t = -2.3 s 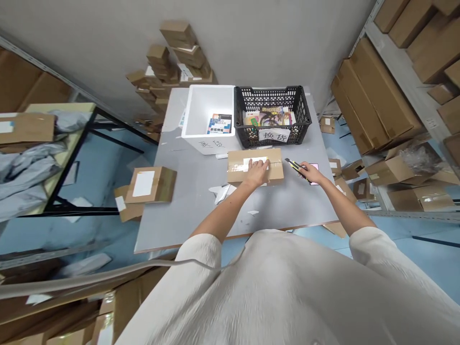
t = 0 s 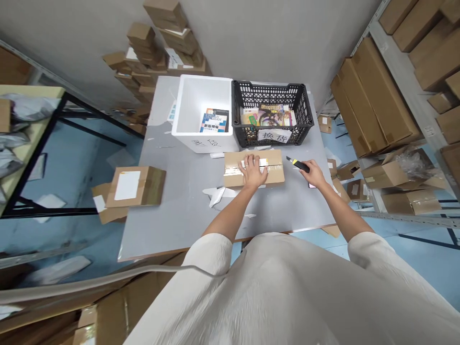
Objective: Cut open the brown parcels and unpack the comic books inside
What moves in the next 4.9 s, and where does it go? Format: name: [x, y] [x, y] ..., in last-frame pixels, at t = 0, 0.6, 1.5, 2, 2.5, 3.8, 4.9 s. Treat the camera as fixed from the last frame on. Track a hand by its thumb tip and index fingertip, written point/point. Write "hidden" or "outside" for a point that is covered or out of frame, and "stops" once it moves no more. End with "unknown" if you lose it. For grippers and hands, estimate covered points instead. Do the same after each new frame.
long brown cardboard box: [254, 168] [254, 167] [256, 176] [258, 183] [251, 184] [241, 185] [241, 184]
black and yellow utility knife: [299, 165] [262, 158] [273, 176] [273, 183] [272, 166] [283, 181] [282, 183]
left hand: [265, 167]/[259, 156] [251, 184]/[250, 175] [243, 180]/[245, 179] [249, 183]/[251, 175] [267, 201]/[264, 179] [261, 200]/[263, 183] [261, 201]/[264, 182]
right hand: [299, 170]/[299, 162] [266, 163]/[264, 157] [273, 181]/[275, 177] [271, 189]/[272, 186] [273, 173]/[274, 169] [283, 182]/[287, 183] [285, 186]/[287, 187]

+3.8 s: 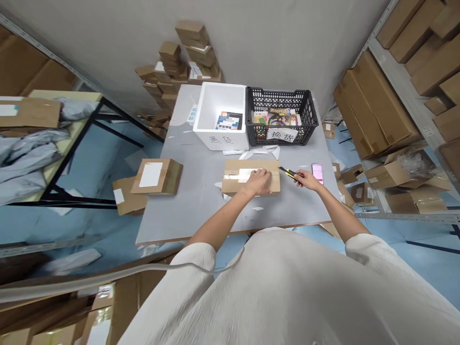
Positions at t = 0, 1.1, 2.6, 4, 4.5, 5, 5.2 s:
left hand: [269, 192]/[271, 177] [269, 193]/[272, 177] [266, 177]/[268, 161] [266, 175]/[262, 163] [266, 173]/[259, 162] stops
right hand: [290, 175]/[294, 177] [291, 180]/[293, 181] [290, 186]/[289, 181] [291, 184]/[289, 178] [289, 183]/[288, 177] [295, 181]/[293, 176] [294, 181]/[292, 176]

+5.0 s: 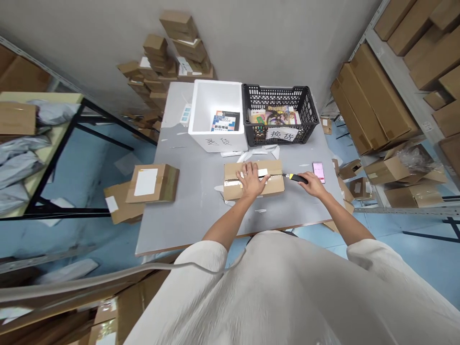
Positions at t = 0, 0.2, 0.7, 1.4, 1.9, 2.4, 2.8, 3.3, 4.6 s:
long brown cardboard box: [254, 179] [253, 179] [253, 179] [253, 179] [252, 178] [251, 177] [252, 178] [252, 177] [269, 175]
black and yellow utility knife: [296, 177] [296, 176] [296, 176] [302, 171] [302, 183] [303, 176] [303, 176] [308, 180] [308, 180]
left hand: [266, 173]/[257, 162] [265, 172]/[257, 162] [264, 171]/[256, 163] [265, 173]/[256, 164] [264, 175]/[260, 167] [253, 190]/[253, 182] [248, 193]/[247, 185] [230, 186]/[219, 176] [247, 188]/[242, 174]
right hand: [297, 181]/[295, 175] [296, 181]/[294, 175] [297, 179]/[294, 173] [301, 175]/[301, 168] [304, 186]/[303, 182] [304, 180]/[305, 179] [303, 179]/[304, 179] [283, 174]/[281, 172] [285, 162]/[286, 157]

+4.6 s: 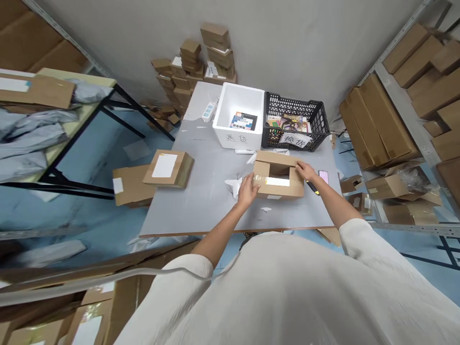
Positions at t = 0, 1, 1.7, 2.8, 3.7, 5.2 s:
left hand: [257, 185]/[255, 172] [259, 207]/[272, 192] [253, 202]/[248, 178] [258, 193]/[257, 171] [260, 178]/[263, 160] [258, 180]/[259, 163]
right hand: [295, 166]/[295, 163] [285, 175]/[293, 164] [285, 178]/[293, 164] [314, 180]/[317, 179] [280, 181]/[277, 178] [276, 193]/[272, 184]

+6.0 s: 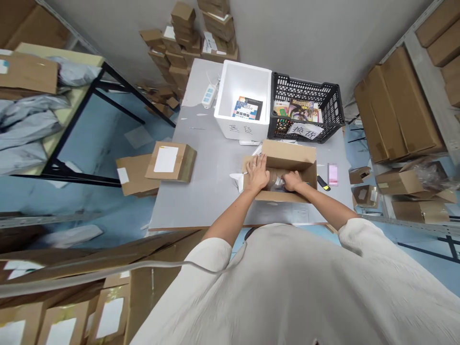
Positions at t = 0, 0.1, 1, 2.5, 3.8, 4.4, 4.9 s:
long brown cardboard box: [284, 172] [283, 171] [275, 168] [270, 167] [277, 169] [270, 164] [269, 156]
blue book in translucent white wrapper: [282, 181] [282, 181] [360, 162] [315, 201] [310, 201] stops
left hand: [266, 172]/[266, 154] [265, 172]/[265, 154] [260, 166]/[260, 156] [259, 165]/[257, 157] [254, 168]/[245, 152] [254, 179]/[258, 175] [247, 170]/[256, 169]
right hand: [284, 185]/[283, 182] [286, 183]/[284, 179] [385, 157]/[385, 157] [322, 196]/[326, 198] [309, 190]/[306, 167] [291, 182]/[292, 160] [292, 176]/[296, 150]

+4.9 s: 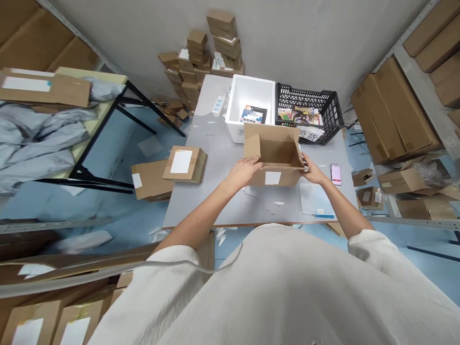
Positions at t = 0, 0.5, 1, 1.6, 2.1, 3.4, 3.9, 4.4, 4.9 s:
long brown cardboard box: [274, 157] [264, 146] [244, 144] [239, 144] stops
blue book in translucent white wrapper: [316, 198] [316, 198] [316, 198] [316, 198] [316, 198] [307, 198] [296, 187] stops
left hand: [255, 168]/[263, 168] [242, 164]/[253, 162] [233, 163]/[240, 152] [261, 163]/[271, 152] [297, 183]/[305, 177] [307, 206]/[308, 197] [293, 194]/[293, 186] [296, 184]/[295, 175] [294, 178]/[298, 176]
right hand: [297, 174]/[299, 150] [282, 167]/[288, 142] [261, 162]/[268, 143] [281, 165]/[286, 150] [314, 184]/[314, 179] [315, 197]/[314, 196] [300, 188]/[298, 184] [300, 180]/[297, 176] [304, 174]/[300, 173]

